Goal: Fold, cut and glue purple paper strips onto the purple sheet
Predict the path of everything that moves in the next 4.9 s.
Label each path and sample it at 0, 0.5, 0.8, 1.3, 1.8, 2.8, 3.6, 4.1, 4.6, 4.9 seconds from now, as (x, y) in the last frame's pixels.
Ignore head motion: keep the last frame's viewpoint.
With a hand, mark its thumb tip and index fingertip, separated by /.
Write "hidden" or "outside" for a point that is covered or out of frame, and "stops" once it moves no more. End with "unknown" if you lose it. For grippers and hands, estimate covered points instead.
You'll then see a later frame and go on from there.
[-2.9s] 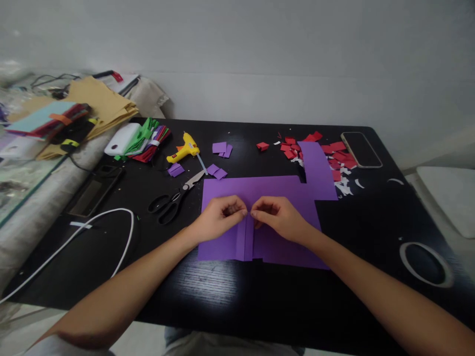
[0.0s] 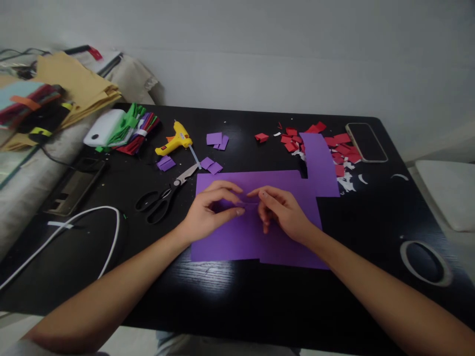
folded purple paper strip: (246, 206) (247, 198) (254, 189) (249, 209) (247, 210) (249, 219) stops
left hand: (242, 209)/(239, 206) (236, 198)/(239, 191) (239, 202)/(239, 194) (235, 197)/(238, 194) (236, 197)/(237, 193) (237, 201)/(239, 201) stops
right hand: (257, 191)/(249, 198) (249, 205)/(259, 186) (251, 199)/(263, 182) (248, 215)/(246, 197) (249, 209)/(245, 196) (272, 206)/(263, 203) (264, 198)/(263, 201) (261, 196)/(261, 201) (258, 198)/(262, 204) (254, 203)/(258, 209)

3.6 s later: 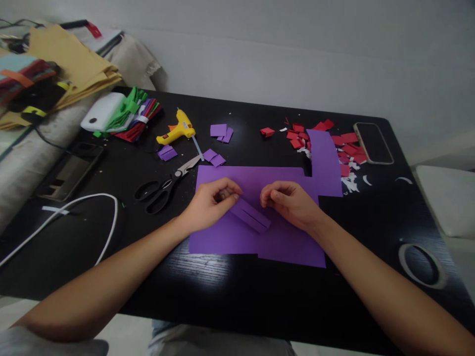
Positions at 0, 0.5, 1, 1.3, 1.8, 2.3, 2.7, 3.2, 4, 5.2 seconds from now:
folded purple paper strip: (250, 215) (250, 216) (250, 215) (250, 215) (250, 216) (250, 216) (250, 216) (245, 200) (247, 203) (248, 206)
left hand: (239, 197)/(241, 196) (239, 197)/(240, 197) (239, 197)/(241, 196) (239, 197)/(241, 196) (239, 196)/(241, 196) (239, 196)/(241, 196) (239, 196)/(240, 196) (239, 189)/(236, 184) (246, 204)/(247, 188) (245, 199)/(246, 196)
right hand: (269, 194)/(266, 197) (265, 192)/(264, 197) (262, 193)/(264, 201) (257, 199)/(260, 205) (351, 202)/(286, 219) (301, 184)/(286, 216) (278, 199)/(274, 206) (254, 208)/(247, 195) (256, 204)/(246, 194) (255, 195)/(257, 187)

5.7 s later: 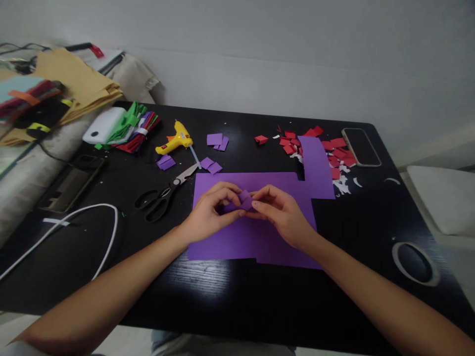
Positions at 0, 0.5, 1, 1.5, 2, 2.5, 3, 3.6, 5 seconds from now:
folded purple paper strip: (242, 202) (236, 214) (236, 224) (236, 226) (238, 228) (245, 221) (248, 235) (249, 234) (246, 239)
left hand: (244, 211)/(238, 208) (243, 213)/(247, 206) (241, 210)/(243, 206) (242, 211)/(241, 206) (238, 201)/(242, 201) (240, 209)/(239, 208) (242, 213)/(238, 209) stops
right hand: (252, 202)/(254, 201) (249, 201)/(250, 199) (254, 209)/(241, 198) (253, 209)/(240, 210) (249, 215)/(242, 213) (252, 214)/(243, 210) (252, 215)/(240, 214) (246, 208)/(244, 206) (251, 213)/(244, 202)

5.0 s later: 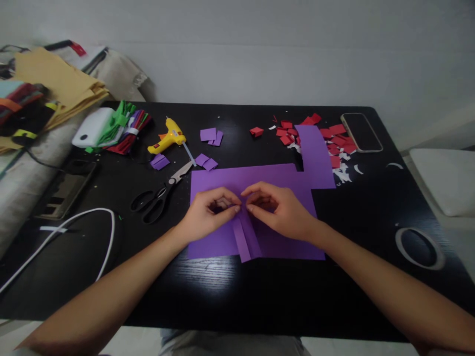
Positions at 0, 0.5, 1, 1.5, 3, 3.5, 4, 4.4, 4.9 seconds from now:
folded purple paper strip: (246, 234) (242, 235) (244, 231) (249, 234) (246, 233) (246, 223) (248, 223) stops
right hand: (249, 208)/(241, 198) (251, 214)/(238, 212) (242, 209)/(245, 202) (245, 209)/(243, 205) (251, 216)/(241, 215) (251, 212)/(243, 210) stops

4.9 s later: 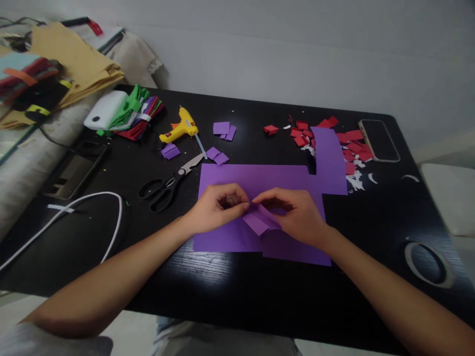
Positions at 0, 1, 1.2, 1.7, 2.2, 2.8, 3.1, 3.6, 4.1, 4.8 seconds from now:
folded purple paper strip: (259, 219) (257, 225) (258, 227) (259, 225) (255, 235) (253, 241) (252, 238) (251, 238) (252, 239) (254, 227)
left hand: (250, 207)/(246, 207) (251, 211)/(248, 210) (251, 212)/(247, 211) (250, 210)/(246, 211) (250, 214)/(247, 215) (252, 225)/(251, 223) (251, 220)/(249, 220) (251, 223)/(251, 221) (251, 221)/(252, 219) (254, 214)/(252, 215)
right hand: (256, 212)/(252, 205) (257, 214)/(251, 210) (257, 215)/(251, 209) (256, 215)/(250, 207) (261, 213)/(252, 213) (257, 215)/(252, 219) (260, 222)/(251, 212) (255, 221)/(249, 215) (257, 219)/(249, 215) (259, 218)/(254, 212)

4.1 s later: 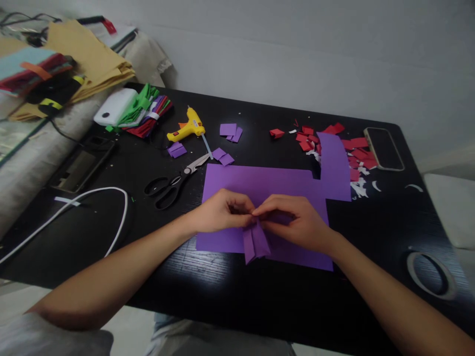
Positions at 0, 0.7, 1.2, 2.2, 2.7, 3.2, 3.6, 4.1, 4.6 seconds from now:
folded purple paper strip: (255, 240) (258, 228) (260, 228) (263, 239) (261, 239) (261, 229) (255, 234) (255, 235) (257, 230)
left hand: (255, 223)/(256, 221) (258, 215)/(256, 217) (256, 214)/(252, 214) (255, 220)/(252, 222) (255, 219)/(252, 220) (242, 213)/(262, 218) (238, 219)/(254, 230) (240, 218)/(247, 226) (249, 195)/(247, 193)
right hand: (261, 221)/(253, 217) (263, 220)/(258, 214) (261, 222)/(260, 212) (266, 225)/(261, 224) (266, 227)/(260, 225) (260, 227)/(262, 220) (262, 224)/(258, 222) (265, 223)/(253, 224) (269, 214)/(256, 214)

